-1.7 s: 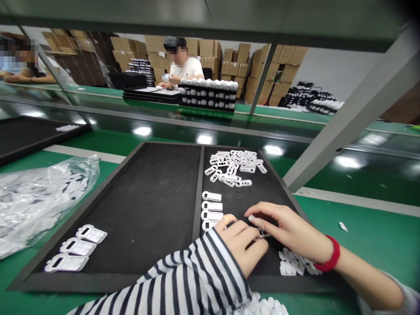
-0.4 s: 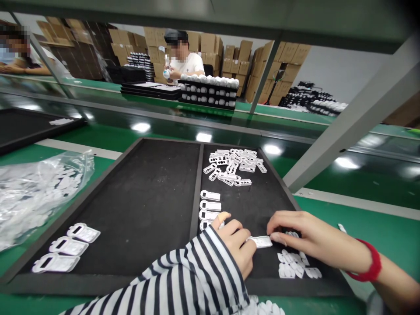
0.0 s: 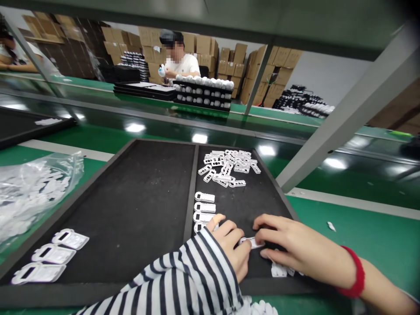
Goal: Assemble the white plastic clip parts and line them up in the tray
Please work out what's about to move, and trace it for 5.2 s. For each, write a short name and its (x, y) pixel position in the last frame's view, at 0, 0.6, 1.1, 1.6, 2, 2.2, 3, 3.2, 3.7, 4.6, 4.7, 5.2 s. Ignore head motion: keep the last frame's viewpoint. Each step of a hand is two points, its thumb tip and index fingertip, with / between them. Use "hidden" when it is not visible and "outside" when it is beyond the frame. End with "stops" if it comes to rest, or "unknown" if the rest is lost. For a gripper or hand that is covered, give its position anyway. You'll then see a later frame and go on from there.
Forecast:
white plastic clip shell: (252, 242) (213, 193) (205, 189) stops
white plastic clip shell: hidden hidden (227, 178) (248, 224) (249, 231) (251, 236) (249, 243) (250, 243) (254, 244) (253, 246) (253, 247) (244, 194)
white plastic clip shell: hidden hidden (219, 182) (239, 212) stops
small white button strip: (256, 242) (215, 192) (208, 189) stops
small white button strip: hidden hidden hidden hidden (282, 234) (286, 237) (252, 240) (252, 241) (257, 243) (256, 246) (256, 247) (247, 194)
left hand: (246, 247)/(250, 245) (248, 256)/(249, 255) (249, 258)/(248, 256) (241, 241)/(249, 224) (247, 242)/(248, 229) (245, 241)/(250, 236) (250, 247)/(243, 251) (249, 248)/(247, 248) (247, 248)/(250, 246) (245, 241)/(247, 249) (245, 241)/(245, 248) (244, 243)/(252, 244)
right hand: (262, 247)/(258, 250) (217, 194)/(218, 199) (223, 180)/(223, 178) (253, 228)/(245, 223) (286, 232)/(282, 233) (287, 233)/(283, 233) (254, 236)/(261, 243) (254, 236)/(260, 240) (261, 235)/(257, 241) (267, 254)/(254, 252) (265, 255)/(252, 251) (252, 196)/(250, 195)

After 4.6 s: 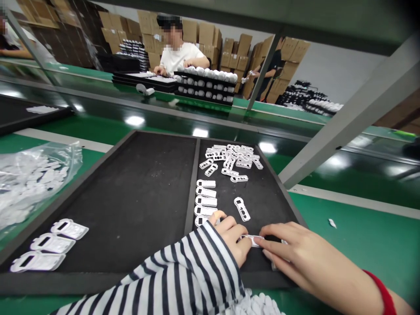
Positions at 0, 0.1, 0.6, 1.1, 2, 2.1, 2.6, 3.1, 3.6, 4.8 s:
white plastic clip shell: (253, 241) (253, 242) (246, 189) (205, 178) stops
white plastic clip shell: (242, 208) (242, 208) (242, 208) (242, 208) (250, 243) (246, 246) (252, 240) stops
small white button strip: (257, 241) (256, 242) (249, 190) (233, 185) (209, 177) stops
small white button strip: hidden hidden hidden hidden hidden hidden (276, 238) (261, 230) (257, 235) (251, 239)
left hand: (246, 236)/(247, 244) (245, 236)/(245, 243) (245, 238)/(253, 239) (246, 242)/(245, 245) (242, 236)/(250, 226) (238, 228)/(248, 221) (244, 244)/(243, 236) (244, 244)/(241, 237) (247, 247)/(240, 239) (248, 242)/(241, 244)
right hand: (267, 249)/(254, 246) (265, 250)/(252, 246) (254, 191)/(251, 190) (207, 176)/(206, 181) (260, 230)/(256, 241) (263, 230)/(250, 232) (277, 236)/(278, 240) (259, 227)/(262, 229) (255, 231)/(261, 240) (261, 243)/(251, 243)

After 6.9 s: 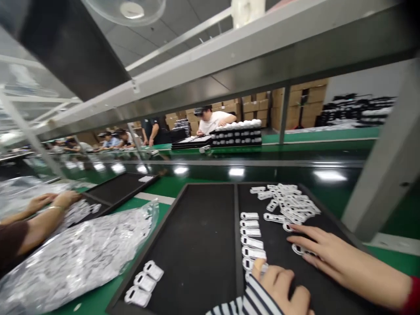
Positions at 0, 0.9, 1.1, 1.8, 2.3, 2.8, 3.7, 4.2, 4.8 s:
white plastic clip shell: (303, 250) (310, 264) (306, 262) (304, 264) (304, 267) (302, 268) (302, 262) stops
small white button strip: hidden hidden (344, 287) (336, 272) (337, 274) (306, 266) stops
small white button strip: hidden hidden (359, 296) (348, 291) stops
left hand: outside/(307, 296) (285, 257)/(287, 247) (301, 275)/(299, 254) (295, 272)/(296, 261) (299, 276)/(296, 262) (300, 279)/(294, 263) (296, 271)/(296, 258) (295, 267)/(296, 259) (296, 268)/(299, 262)

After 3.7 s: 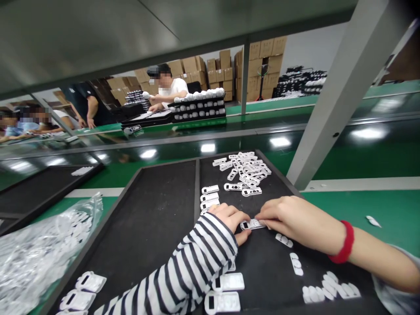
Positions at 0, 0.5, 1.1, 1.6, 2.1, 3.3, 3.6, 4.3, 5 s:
left hand: (248, 232)/(248, 221) (247, 230)/(248, 222) (248, 230)/(251, 224) (248, 229)/(247, 226) stops
right hand: (261, 218)/(258, 227) (260, 217)/(261, 225) (261, 219)/(261, 220) (265, 226)/(258, 232) (264, 227)/(256, 232) (260, 227)/(253, 232) (268, 232)/(252, 232) (273, 234)/(251, 229) (273, 219)/(257, 222)

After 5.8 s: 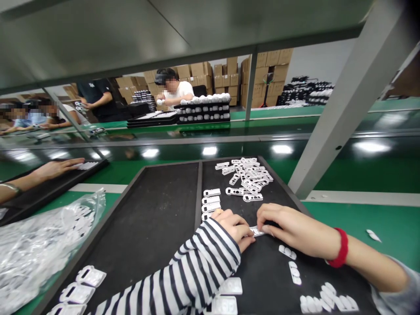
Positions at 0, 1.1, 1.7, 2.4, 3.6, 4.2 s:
white plastic clip shell: (256, 232) (257, 233) (256, 232) (254, 217) (252, 212) (252, 217)
small white button strip: (259, 231) (259, 233) (259, 231) (256, 217) (255, 211) (255, 215)
left hand: (254, 239)/(251, 235) (256, 242)/(254, 230) (259, 239)/(251, 235) (246, 222)/(245, 222) (259, 215)/(260, 217) (252, 223)/(261, 221)
right hand: (263, 225)/(262, 234) (264, 226)/(262, 234) (266, 229)/(261, 237) (265, 219)/(257, 216) (251, 207)/(259, 214) (253, 215)/(261, 220)

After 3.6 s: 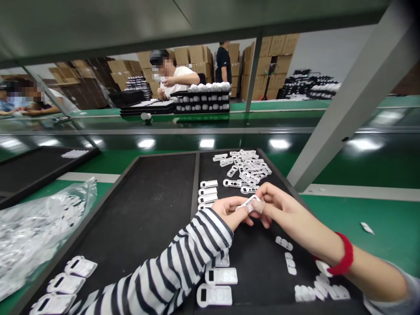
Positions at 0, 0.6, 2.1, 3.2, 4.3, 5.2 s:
white plastic clip shell: (250, 205) (251, 209) (252, 208) (205, 180) stops
white plastic clip shell: (232, 183) (232, 183) (232, 183) (231, 185) (244, 228) (244, 229)
small white button strip: (253, 203) (254, 208) (255, 205) (207, 180) stops
small white button strip: (283, 242) (283, 242) (283, 242) (283, 242) (258, 225) (249, 227)
left hand: (257, 207)/(257, 210) (249, 215)/(258, 213) (253, 208)/(249, 206) (194, 175)/(198, 171) (246, 239)/(242, 222) (245, 239)/(238, 230)
right hand: (250, 199)/(257, 206) (251, 207)/(259, 212) (254, 199)/(260, 205) (225, 182)/(224, 178) (256, 228)/(254, 232) (258, 231)/(251, 232)

